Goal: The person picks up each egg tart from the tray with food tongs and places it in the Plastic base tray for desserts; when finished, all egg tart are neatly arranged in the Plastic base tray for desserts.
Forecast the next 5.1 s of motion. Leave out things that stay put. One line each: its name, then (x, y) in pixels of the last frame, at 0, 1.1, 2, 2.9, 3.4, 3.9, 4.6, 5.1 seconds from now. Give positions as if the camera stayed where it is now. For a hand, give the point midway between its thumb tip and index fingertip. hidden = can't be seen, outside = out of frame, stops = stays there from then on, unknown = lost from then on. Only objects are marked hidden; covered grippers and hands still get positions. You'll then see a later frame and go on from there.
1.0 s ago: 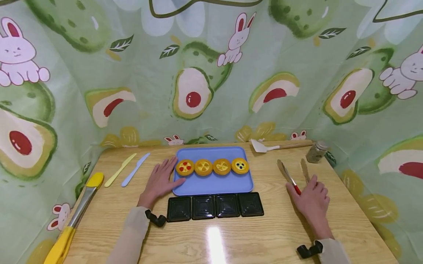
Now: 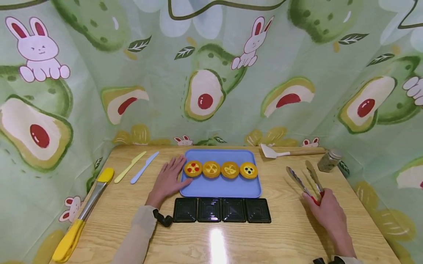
metal tongs with red handles: (311, 189) (262, 183) (264, 183) (265, 179) (248, 182) (226, 188) (210, 205) (208, 209)
egg tart with blueberries: (249, 171) (249, 171) (248, 170) (248, 165) (228, 169) (205, 178) (187, 200) (185, 205)
right hand: (310, 194) (265, 183) (266, 184) (268, 182) (250, 184) (230, 190) (214, 207) (210, 209)

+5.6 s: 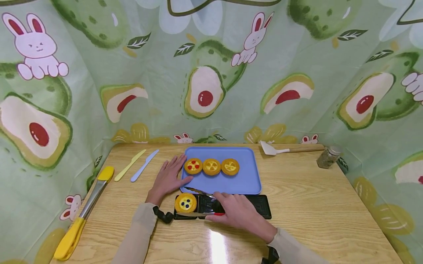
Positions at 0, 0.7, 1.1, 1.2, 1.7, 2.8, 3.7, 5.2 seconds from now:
metal tongs with red handles: (209, 205) (212, 198) (224, 186) (229, 183) (247, 173) (247, 178) (250, 177) (239, 200)
egg tart with yellow fruit slices: (230, 167) (230, 167) (230, 167) (230, 167) (230, 167) (230, 167) (232, 165) (216, 193)
right hand: (211, 205) (217, 198) (227, 187) (230, 184) (249, 172) (248, 179) (249, 178) (239, 202)

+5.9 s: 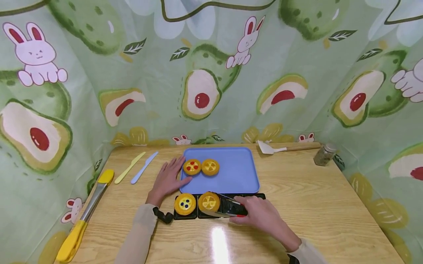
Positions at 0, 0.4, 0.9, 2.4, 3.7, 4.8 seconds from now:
metal tongs with red handles: (231, 208) (231, 207) (232, 204) (228, 175) (236, 176) (256, 202)
egg tart with yellow fruit pieces: (210, 167) (210, 167) (210, 167) (210, 167) (217, 168) (234, 192)
right hand: (233, 212) (232, 209) (236, 210) (229, 178) (237, 181) (259, 206)

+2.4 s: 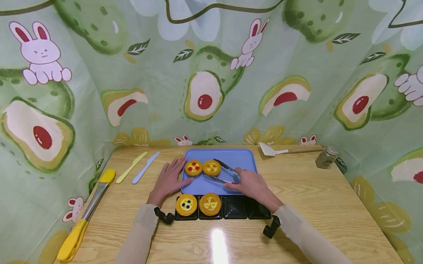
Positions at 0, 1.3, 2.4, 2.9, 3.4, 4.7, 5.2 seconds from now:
metal tongs with red handles: (229, 176) (238, 177) (258, 204) (258, 211) (257, 211) (251, 199) (238, 188)
egg tart with yellow fruit pieces: (211, 168) (218, 169) (236, 193) (236, 202) stops
right hand: (231, 179) (238, 182) (260, 208) (261, 216) (259, 217) (253, 206) (242, 196)

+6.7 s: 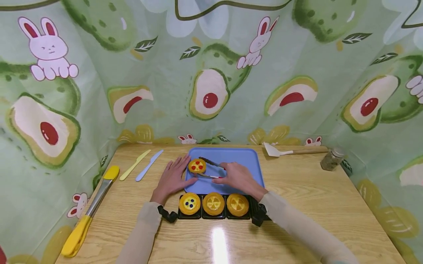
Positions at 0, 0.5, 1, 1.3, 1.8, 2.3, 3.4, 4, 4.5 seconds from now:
metal tongs with red handles: (217, 172) (217, 171) (218, 171) (223, 169) (235, 168) (247, 176) (285, 218) stops
egg tart with red berries: (197, 166) (197, 166) (198, 166) (202, 162) (214, 160) (227, 166) (264, 203) stops
right hand: (218, 176) (216, 174) (217, 174) (222, 173) (235, 174) (249, 181) (285, 222) stops

